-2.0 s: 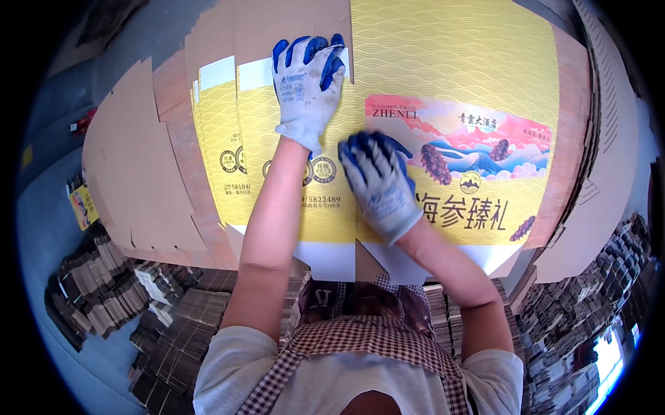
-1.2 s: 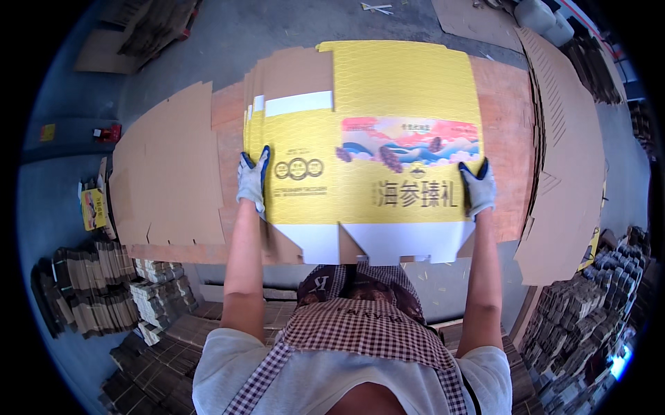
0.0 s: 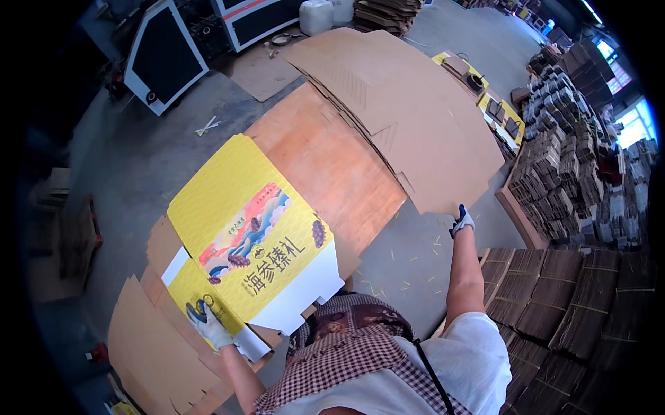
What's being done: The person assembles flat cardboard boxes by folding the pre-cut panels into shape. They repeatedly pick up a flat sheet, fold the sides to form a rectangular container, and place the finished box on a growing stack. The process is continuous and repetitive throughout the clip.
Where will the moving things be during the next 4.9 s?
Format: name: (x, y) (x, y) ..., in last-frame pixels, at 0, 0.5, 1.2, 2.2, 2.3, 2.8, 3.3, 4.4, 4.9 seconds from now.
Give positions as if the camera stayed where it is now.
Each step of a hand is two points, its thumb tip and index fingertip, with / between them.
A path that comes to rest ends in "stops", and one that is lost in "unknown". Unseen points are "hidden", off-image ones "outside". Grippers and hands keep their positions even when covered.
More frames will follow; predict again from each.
yellow printed flat cardboard box: (249, 244) (198, 205) stops
die-cut cardboard sheet with yellow printed face: (416, 114) (411, 120) (300, 207) (257, 228) (257, 228) (258, 231) (270, 214) (305, 191) (306, 188)
die-cut cardboard sheet with yellow printed face: (156, 353) (156, 353) (156, 353) (156, 353) (151, 362) (158, 363) (178, 324) (191, 298) (193, 293)
left hand: (198, 308)/(183, 307) (220, 292)/(207, 288) (217, 334)/(206, 339) (215, 369)/(206, 384) (214, 371)/(204, 385) (216, 378)/(211, 381) (272, 353)/(272, 348) (297, 301)/(297, 258) (308, 299)/(302, 260)
right hand: (451, 204)/(450, 218) (470, 208)/(465, 206) (410, 173)/(402, 163) (414, 145)/(416, 135) (403, 148)/(407, 138) (295, 269)/(282, 248) (292, 273)/(280, 251) (267, 336)/(262, 324) (262, 337)/(258, 327)

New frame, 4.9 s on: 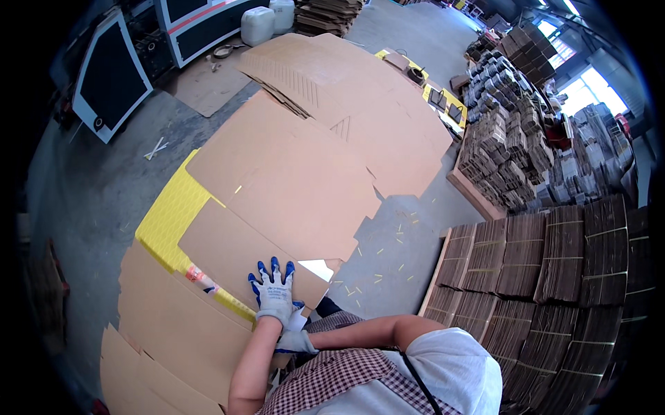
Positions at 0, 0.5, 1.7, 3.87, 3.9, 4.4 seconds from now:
die-cut cardboard sheet with yellow printed face: (281, 192) (292, 264) stops
die-cut cardboard sheet with yellow printed face: (182, 322) (164, 330) (173, 302) (196, 332) stops
left hand: (303, 303)/(289, 264) (236, 295)/(217, 278) (219, 279)/(201, 267) (213, 272)/(198, 263) (212, 272)/(197, 263) (228, 277)/(196, 260)
right hand: (266, 352)/(258, 343) (269, 340)/(264, 331) (298, 345)/(290, 339) (296, 352)/(284, 331) stops

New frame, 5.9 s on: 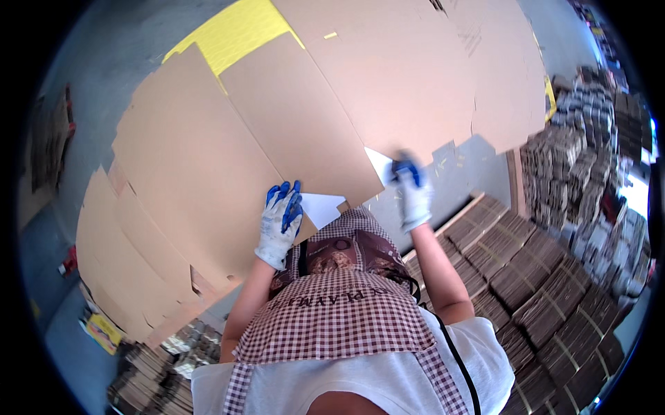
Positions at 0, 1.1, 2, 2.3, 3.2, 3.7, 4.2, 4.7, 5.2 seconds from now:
die-cut cardboard sheet with yellow printed face: (348, 93) (387, 61) (386, 31) (381, 31) (387, 60) (385, 60) (359, 45) (269, 119) (310, 97)
die-cut cardboard sheet with yellow printed face: (192, 171) (238, 216) (231, 223) (231, 223) (231, 223) (231, 223) (231, 223) (175, 228) (189, 220)
left hand: (306, 214)/(300, 187) (245, 268)/(227, 266) (327, 277)/(327, 273) (363, 277)/(366, 272) (288, 289)/(285, 277) (255, 293)/(249, 288) (216, 272)/(215, 270) (208, 275)/(213, 263) (236, 249)/(224, 242)
right hand: (403, 172)/(407, 159) (481, 110)/(477, 117) (476, 96)/(470, 103) (469, 95)/(462, 106) (480, 107)/(467, 102) (497, 113)/(484, 102) (443, 165)/(443, 144) (322, 215)/(292, 198) (363, 200)/(342, 178)

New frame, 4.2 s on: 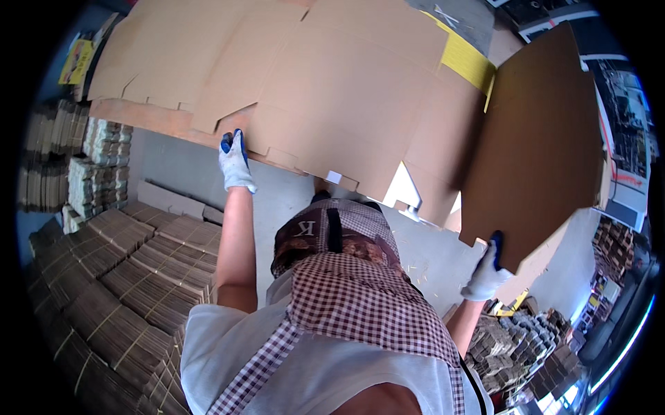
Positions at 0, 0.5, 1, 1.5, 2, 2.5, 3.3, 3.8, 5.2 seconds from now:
die-cut cardboard sheet with yellow printed face: (514, 150) (416, 113) (444, 135) (448, 133) (439, 142) (434, 153) (430, 154) (429, 148) (429, 155)
die-cut cardboard sheet with yellow printed face: (327, 88) (297, 68) (324, 80) (318, 93) (342, 89) (356, 98) (358, 97) (363, 91) (371, 78)
left hand: (239, 131)/(233, 131) (229, 124)/(241, 124) (292, 138)/(287, 123) (227, 134)/(211, 131) (304, 191)/(284, 142) (355, 197)/(362, 159) (351, 201)/(359, 159) (369, 157)/(378, 124) (407, 61)/(412, 50)
right hand: (492, 243)/(502, 233) (375, 197)/(375, 163) (402, 219)/(406, 193) (408, 163)/(429, 142) (406, 163)/(424, 143) (405, 161)/(424, 141) (405, 161)/(424, 142) (448, 98)/(467, 88) (451, 48)/(461, 37)

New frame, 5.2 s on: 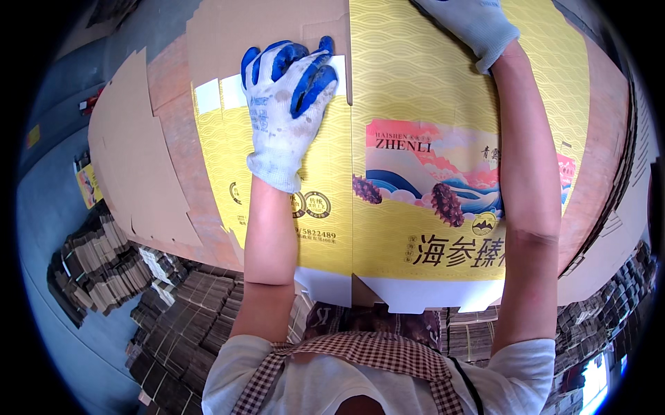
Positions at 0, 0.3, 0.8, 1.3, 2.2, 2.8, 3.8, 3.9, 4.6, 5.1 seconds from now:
die-cut cardboard sheet with yellow printed face: (462, 176) (464, 177) (472, 176) (466, 183) (462, 155) (413, 122) stops
die-cut cardboard sheet with yellow printed face: (286, 171) (290, 175) (291, 205) (297, 209) (289, 205) (245, 191) (242, 208) stops
die-cut brown cardboard sheet: (623, 207) (623, 207) (623, 207) (623, 207) (623, 207) (623, 207) (609, 234) (618, 213) (517, 125) (511, 134)
die-cut brown cardboard sheet: (135, 161) (135, 161) (135, 161) (135, 161) (135, 161) (135, 161) (135, 161) (135, 161) (135, 161) (147, 167)
left hand: (333, 81)/(325, 54) (334, 84)/(330, 56) (338, 70)/(334, 49) (334, 68)/(334, 51) (236, 137)/(202, 134) (225, 159)/(199, 148) (222, 177)/(205, 159) (232, 158)/(204, 150) (208, 211)/(186, 208) (221, 224)/(194, 234)
right hand: outside outside (371, 135)/(356, 100) (367, 150)/(341, 111) (542, 229)/(568, 223) (552, 279)/(548, 291) (550, 310)/(554, 293) (555, 308)/(557, 289) (601, 245)/(608, 241) (435, 205)/(466, 182)

